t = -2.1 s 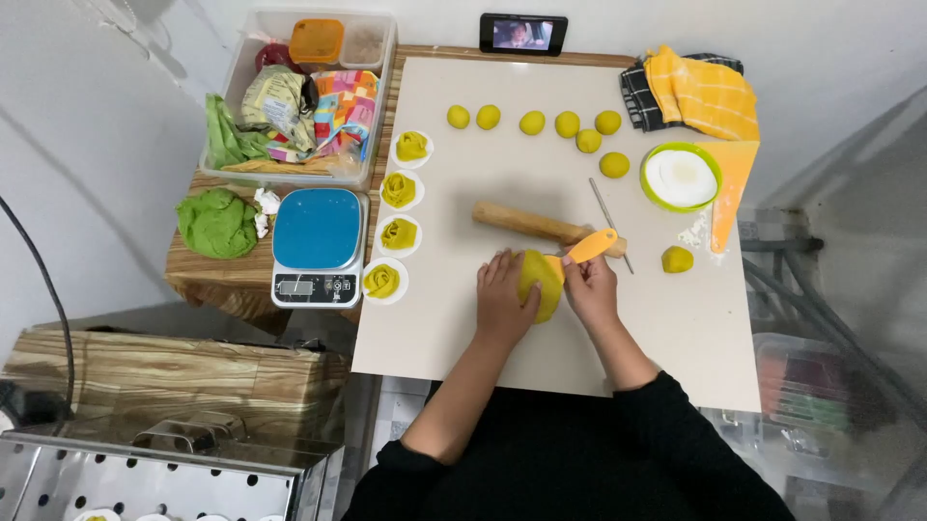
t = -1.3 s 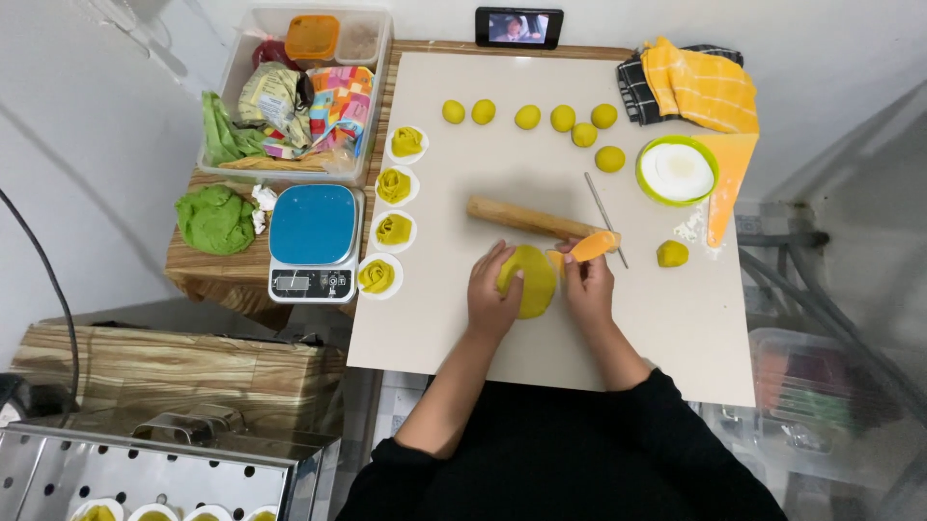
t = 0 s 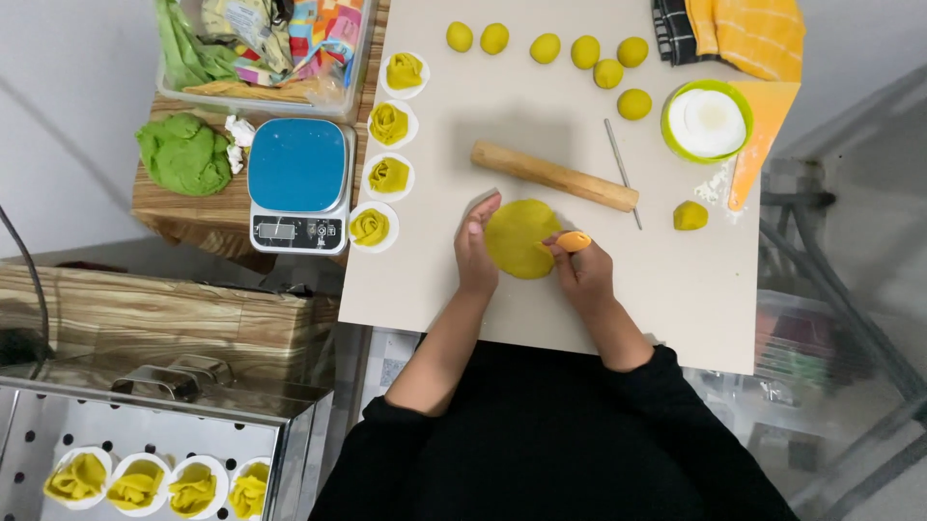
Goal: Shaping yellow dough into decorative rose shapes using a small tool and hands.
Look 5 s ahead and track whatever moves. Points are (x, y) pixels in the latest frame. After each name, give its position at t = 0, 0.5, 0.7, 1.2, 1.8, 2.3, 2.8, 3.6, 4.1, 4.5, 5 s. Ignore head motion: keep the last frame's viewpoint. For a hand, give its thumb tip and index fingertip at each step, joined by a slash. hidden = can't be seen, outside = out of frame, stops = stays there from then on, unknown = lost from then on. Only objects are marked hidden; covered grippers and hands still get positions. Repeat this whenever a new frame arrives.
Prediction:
small orange plastic scraper: (566, 242) (558, 241) (557, 240) (559, 240) (559, 241) (546, 246) (570, 259) (560, 212) (560, 213) (552, 219) (582, 213)
right hand: (553, 244)/(554, 247) (545, 243)/(548, 245) (547, 245)/(550, 243) (546, 244)/(551, 240) (545, 243)/(547, 240) (537, 244)/(539, 243) (560, 259)/(562, 261) (539, 221)/(544, 220) (544, 221)/(547, 221) (543, 221)/(543, 223) (564, 214)/(572, 216)

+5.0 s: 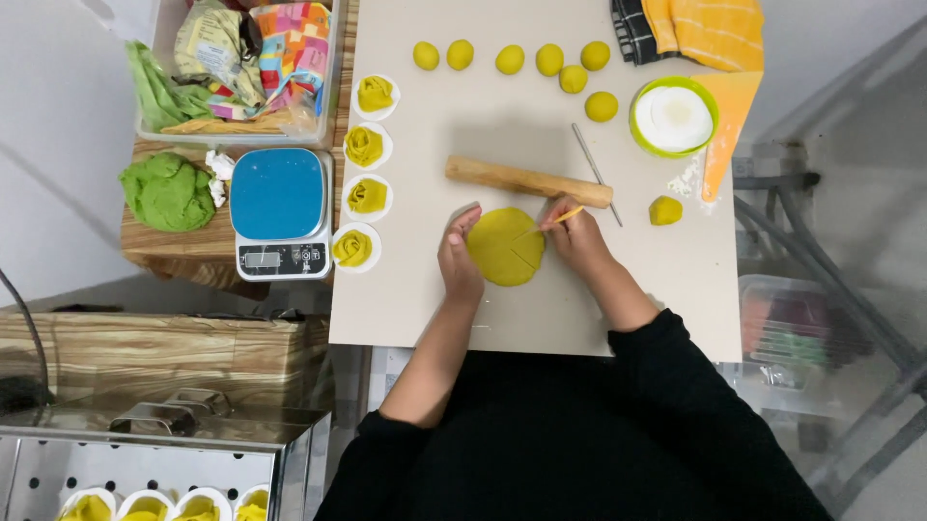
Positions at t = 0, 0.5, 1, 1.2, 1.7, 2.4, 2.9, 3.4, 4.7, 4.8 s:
small orange plastic scraper: (559, 219) (558, 213) (531, 209) (528, 209) (526, 210) (512, 215) (509, 214) (506, 209) (508, 253) (507, 250)
wooden rolling pin: (529, 181) (529, 152) stops
thin metal chopstick: (597, 174) (612, 162) (613, 152) stops
left hand: (446, 236)/(479, 210) (446, 237)/(477, 214) (443, 240)/(475, 214) (443, 239)/(473, 214) (445, 252)/(467, 208) (441, 246)/(465, 206) (439, 246)/(467, 208) (440, 243)/(467, 205) (527, 255)/(516, 233) (525, 253)/(516, 234)
right hand: (541, 221)/(550, 222) (545, 214)/(550, 203) (516, 210)/(515, 192) (510, 216)/(513, 196) (515, 216)/(517, 199) (499, 228)/(503, 209) (495, 223)/(499, 209) (499, 215)/(496, 207) (514, 253)/(516, 246) (515, 253)/(514, 246)

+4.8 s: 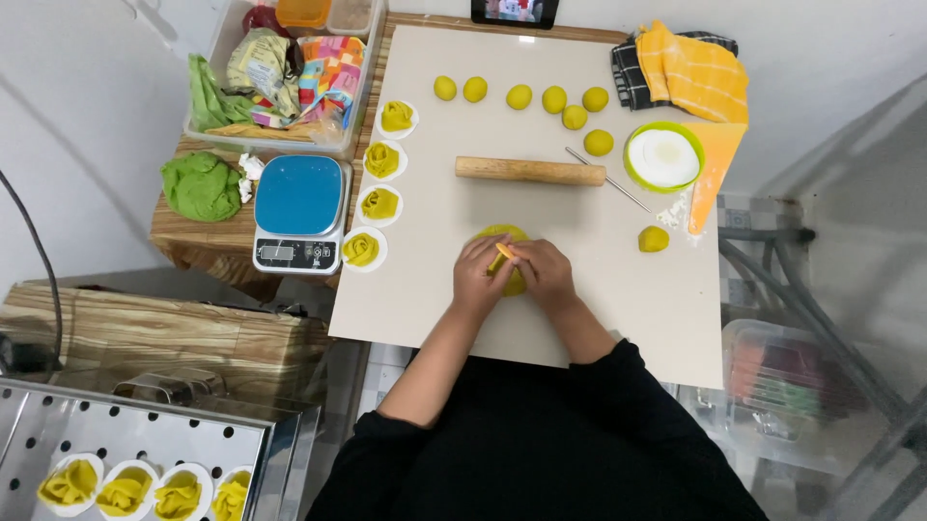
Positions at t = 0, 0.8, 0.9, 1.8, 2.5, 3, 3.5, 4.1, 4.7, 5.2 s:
small orange plastic scraper: (503, 253) (456, 234) (455, 236) (475, 239) (485, 240) (489, 241) (494, 246) (484, 242) stops
left hand: (519, 258)/(512, 239) (469, 240)/(470, 235) (466, 240)/(466, 236) (482, 246)/(479, 252) (487, 243)/(487, 245) (494, 244)/(492, 246) (496, 251)/(495, 246) (488, 251)/(487, 244) (486, 251)/(482, 228) (484, 253)/(477, 228)
right hand: (509, 256)/(509, 249) (562, 222)/(569, 213) (565, 219)/(571, 212) (563, 221)/(565, 215) (561, 221)/(565, 215) (562, 218)/(563, 215) (559, 221)/(560, 218) stops

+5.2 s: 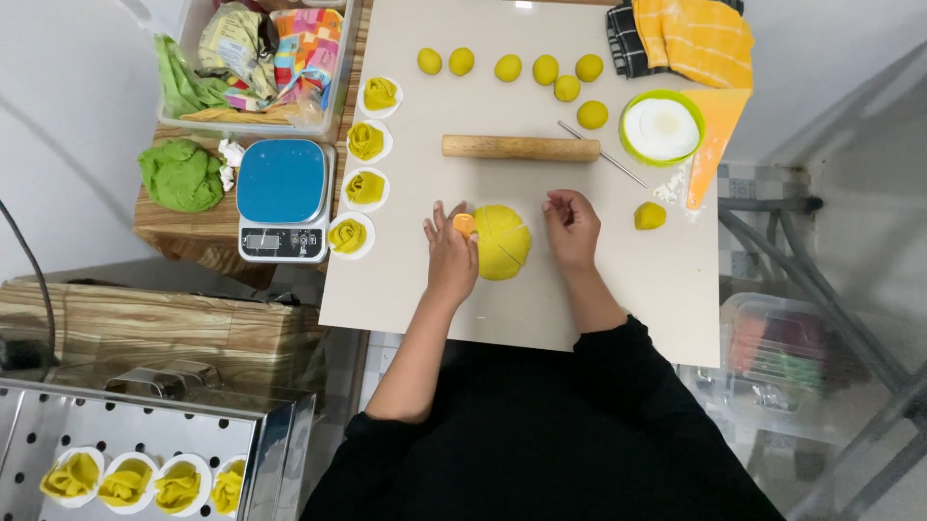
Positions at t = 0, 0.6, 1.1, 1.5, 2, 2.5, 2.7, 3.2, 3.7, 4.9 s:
small orange plastic scraper: (465, 226) (452, 222) (438, 223) (436, 223) (443, 226) (496, 246) (518, 236) (509, 253) (504, 252) (483, 268)
left hand: (472, 234)/(464, 208) (460, 231)/(448, 205) (447, 229)/(444, 217) (446, 227)/(450, 227) (453, 230)/(455, 233) (486, 247)/(486, 235) (489, 252)/(491, 236) (450, 243)/(451, 223) (445, 240)/(449, 225) (442, 253)/(433, 227)
right hand: (548, 205)/(549, 198) (547, 203)/(550, 197) (547, 202)/(548, 196) (548, 203)/(548, 198) (546, 204)/(546, 202) (475, 251)/(481, 226) (504, 243)/(512, 216) (496, 260)/(495, 241) (487, 259)/(493, 242) (476, 278)/(479, 266)

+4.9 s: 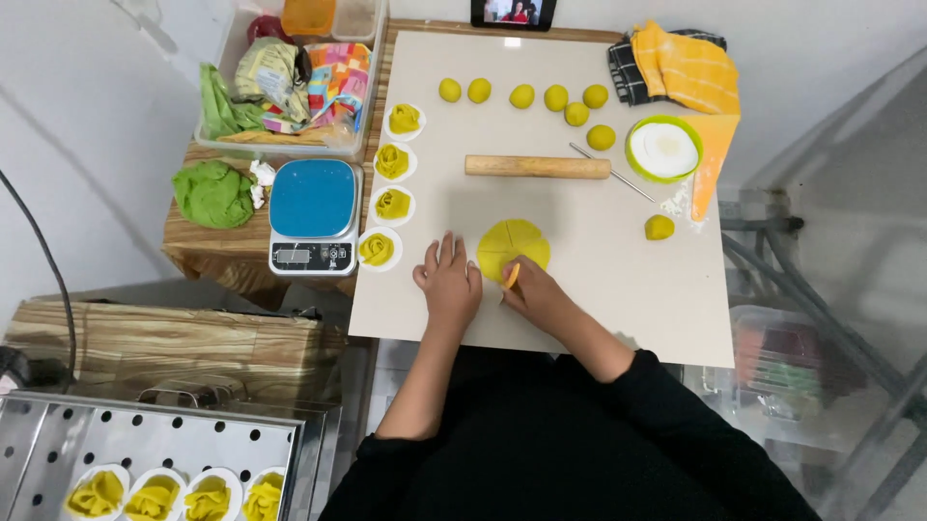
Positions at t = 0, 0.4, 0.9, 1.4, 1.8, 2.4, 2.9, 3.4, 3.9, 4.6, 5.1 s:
small orange plastic scraper: (510, 281) (515, 315) (603, 257) (593, 252) (595, 219) (589, 215) (592, 243) stops
left hand: (471, 265)/(461, 241) (471, 267)/(461, 244) (479, 269)/(464, 246) (479, 270)/(474, 252) (485, 269)/(478, 251) (483, 252)/(482, 238) (492, 256)/(490, 241) (492, 262)/(489, 261) (496, 262)/(493, 260) (497, 259)/(497, 258) (498, 259)/(494, 253)
right hand: (503, 289)/(505, 279) (501, 334)/(499, 306) (596, 276)/(618, 241) (587, 270)/(601, 243) (571, 245)/(584, 215) (561, 243)/(563, 223) (503, 259)/(497, 243) (493, 255)/(494, 251) (497, 254)/(503, 257) stops

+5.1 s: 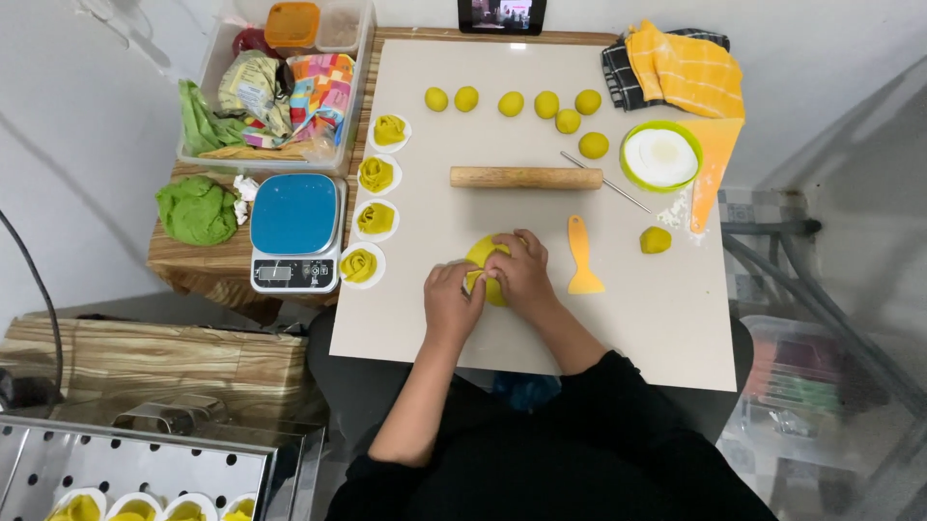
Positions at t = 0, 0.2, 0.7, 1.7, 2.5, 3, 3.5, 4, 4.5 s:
left hand: (482, 277)/(478, 271) (480, 277)/(482, 277) (478, 278)/(473, 270) (476, 275)/(475, 283) (485, 292)/(475, 290) (479, 294)/(475, 299) (481, 291)/(476, 296) stops

